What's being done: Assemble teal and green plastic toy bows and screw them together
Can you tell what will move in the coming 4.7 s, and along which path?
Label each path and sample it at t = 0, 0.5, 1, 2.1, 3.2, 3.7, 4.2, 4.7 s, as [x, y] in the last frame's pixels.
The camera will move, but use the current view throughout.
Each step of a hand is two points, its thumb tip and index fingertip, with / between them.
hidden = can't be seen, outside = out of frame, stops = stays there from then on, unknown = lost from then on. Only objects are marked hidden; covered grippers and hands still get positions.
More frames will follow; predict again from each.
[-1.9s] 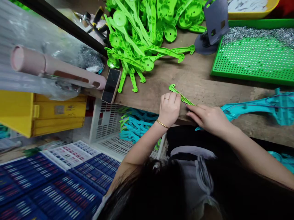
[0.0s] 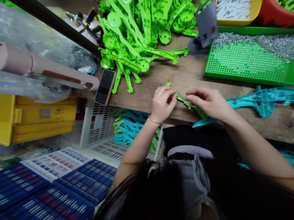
thin red and blue wire with LED: [184, 100] [188, 112] [191, 115] [185, 105] [184, 100] [185, 100] [184, 99] [183, 102]
left hand: [176, 95]/[176, 94] [182, 102]/[183, 101] [182, 105]/[186, 103] [171, 95]/[172, 96] [174, 92]/[174, 93] [175, 94]/[176, 93] [177, 91]/[175, 93] [178, 93]/[173, 93]
right hand: [186, 98]/[184, 98] [187, 99]/[185, 102] [187, 103]/[188, 106] [191, 112]/[188, 106] [192, 105]/[188, 105] [193, 105]/[189, 105] [194, 111]/[189, 109] [191, 110]/[187, 108]

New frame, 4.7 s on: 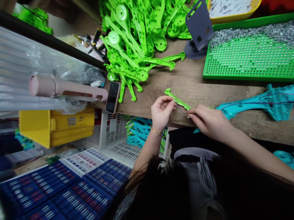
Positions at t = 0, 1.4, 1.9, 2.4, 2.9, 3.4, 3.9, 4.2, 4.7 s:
thin red and blue wire with LED: [182, 109] [181, 102] stops
left hand: [176, 100]/[172, 99] [172, 96]/[173, 98] [172, 96]/[174, 97] [170, 98]/[172, 98] [173, 98]/[176, 100] [174, 102]/[176, 99] [174, 99]/[174, 98] stops
right hand: [190, 117]/[186, 114] [187, 112]/[185, 111] stops

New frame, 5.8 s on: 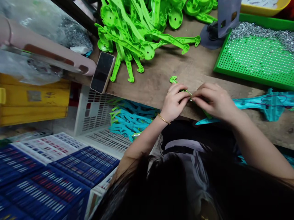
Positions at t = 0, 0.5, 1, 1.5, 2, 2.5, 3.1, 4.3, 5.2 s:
green plastic bow limb: [189, 94] [193, 99] [193, 100] [193, 100] [192, 98] [187, 96] [192, 99] [192, 100] [195, 100]
right hand: [195, 99]/[193, 100] [199, 100]/[199, 101] [198, 99]/[199, 99] [196, 103]/[196, 101] [199, 102]/[197, 103] [191, 103]/[186, 102] [197, 101]/[196, 100] [198, 102]/[195, 102] [204, 100]/[199, 97]

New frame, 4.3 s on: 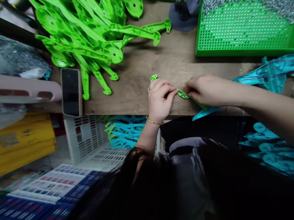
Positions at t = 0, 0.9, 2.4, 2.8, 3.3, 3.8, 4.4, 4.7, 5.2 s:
teal plastic bow body: [271, 73] [271, 73] [271, 73] [271, 71] [275, 70] [272, 71] [276, 72] [276, 72] [280, 72]
thin red and blue wire with LED: [182, 94] [185, 91] [207, 93] [211, 91] [220, 89] [219, 88] [219, 89] [219, 89] [226, 87]
left hand: [177, 88]/[175, 92] [177, 88]/[176, 91] [186, 104]/[192, 101] [203, 99]/[204, 95] [222, 103]/[216, 91] [221, 103]/[218, 92] [217, 97]/[214, 91] [218, 99]/[211, 94] [224, 105]/[218, 92]
right hand: [189, 95]/[186, 95] [195, 91]/[189, 89] [223, 89]/[218, 92] [225, 89]/[220, 91] [227, 85]/[222, 87] [228, 85]/[223, 88] [229, 83]/[225, 86] [230, 84]/[225, 87] [237, 82]/[230, 86]

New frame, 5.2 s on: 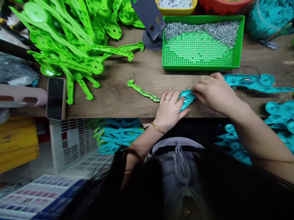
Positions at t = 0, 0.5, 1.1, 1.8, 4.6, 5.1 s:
teal plastic bow body: [224, 84] [225, 84] [227, 84] [227, 84] [220, 91] [220, 91]
right hand: [194, 91]/[193, 94] [198, 92]/[195, 90] [200, 87]/[198, 88] [203, 89]/[200, 92] unknown

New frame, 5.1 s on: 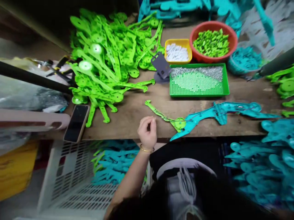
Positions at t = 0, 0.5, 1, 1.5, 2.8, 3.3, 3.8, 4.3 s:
green plastic bow limb: [166, 119] [167, 120] [160, 117] [159, 117] [168, 122] stops
clear plastic limb insert: hidden hidden [155, 119] [154, 118] [163, 125] stops
green plastic limb cover half: hidden hidden hidden hidden hidden [108, 56] [90, 60] [99, 61]
left hand: [153, 120]/[155, 120] [148, 110]/[150, 104] [142, 112]/[147, 107] [142, 110]/[146, 107] [134, 93]/[136, 87] [124, 72]/[119, 59] [91, 74]/[92, 65] [106, 68]/[110, 66]

